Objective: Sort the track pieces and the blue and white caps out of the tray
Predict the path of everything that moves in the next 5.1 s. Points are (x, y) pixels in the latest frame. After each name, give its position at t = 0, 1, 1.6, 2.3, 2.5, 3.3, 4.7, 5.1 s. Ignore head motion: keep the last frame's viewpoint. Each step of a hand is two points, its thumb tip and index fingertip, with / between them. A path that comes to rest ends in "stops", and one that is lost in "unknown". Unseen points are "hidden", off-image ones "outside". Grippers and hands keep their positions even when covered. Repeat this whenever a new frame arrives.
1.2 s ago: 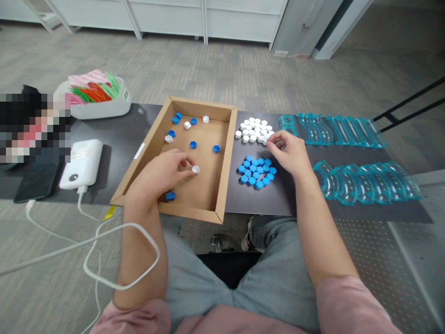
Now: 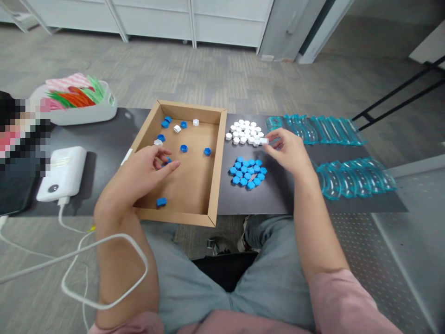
blue cap: hidden (163, 170) (183, 169) (224, 167) (242, 151) (263, 165) hidden hidden
blue cap: (161, 201) (161, 201) (161, 201) hidden hidden (162, 203) (195, 164) (218, 155)
left hand: (180, 162)/(172, 157) (162, 157)/(161, 150) (175, 159)/(177, 152) (228, 170)/(227, 151) (208, 165)/(197, 150) (180, 197)/(168, 186) (209, 169)/(203, 162) (226, 155)/(217, 149)
right hand: (264, 145)/(263, 138) (251, 151)/(246, 148) (252, 147)/(249, 146) (219, 171)/(224, 163) (238, 154)/(244, 149) (258, 162)/(261, 160) (231, 164)/(232, 156) (217, 165)/(217, 152)

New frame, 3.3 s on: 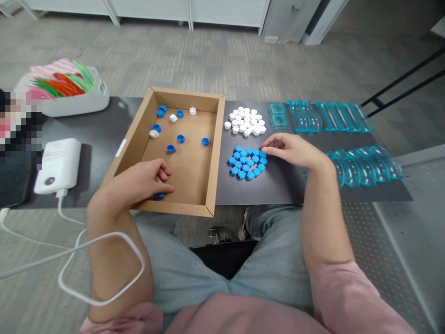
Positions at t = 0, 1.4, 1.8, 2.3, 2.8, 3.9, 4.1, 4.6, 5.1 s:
blue cap: (160, 195) (190, 153) (214, 143) (270, 137) (267, 158) hidden hidden hidden hidden
blue cap: (170, 148) (170, 148) (170, 148) (170, 148) (169, 156) (219, 152) (239, 141) (264, 149) (263, 154)
left hand: (178, 188)/(166, 178) (205, 159)/(199, 152) (222, 142)/(213, 137) (174, 154)/(177, 143) (174, 159)/(173, 158) (218, 158)/(224, 138) (212, 153)/(212, 130) (194, 159)/(197, 150) (192, 159)/(190, 140)
right hand: (258, 152)/(262, 150) (228, 153)/(230, 145) (214, 155)/(213, 141) (267, 142)/(267, 135) (262, 171)/(257, 152) (210, 159)/(212, 149) (233, 148)/(233, 137) (263, 156)/(262, 143) (256, 147)/(250, 140)

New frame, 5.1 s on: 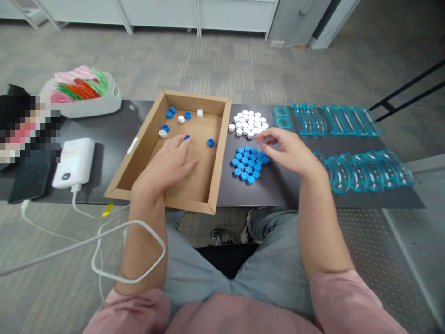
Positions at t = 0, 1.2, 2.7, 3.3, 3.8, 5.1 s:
blue cap: (186, 137) (179, 144) (276, 134) (270, 155) (267, 156) hidden
blue cap: (211, 142) (211, 142) (211, 142) (211, 142) (211, 142) (282, 166)
left hand: (196, 160)/(195, 141) (188, 159)/(188, 153) (207, 143)/(199, 142) (198, 147)/(191, 144) (195, 157)/(188, 152) (190, 167)/(170, 150)
right hand: (259, 149)/(254, 142) (241, 148)/(234, 136) (271, 141)/(267, 133) (272, 162)/(264, 151) (262, 146)/(256, 141) (281, 165)/(280, 160)

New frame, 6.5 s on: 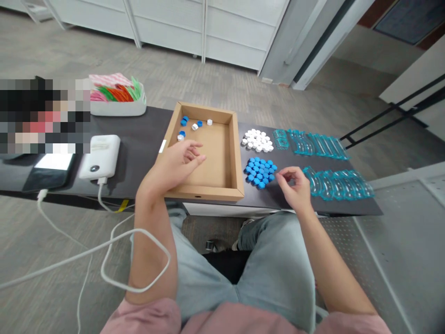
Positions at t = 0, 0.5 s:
left hand: (204, 156)/(201, 147) (173, 150)/(166, 135)
right hand: (274, 172)/(277, 174) (199, 124)/(195, 124)

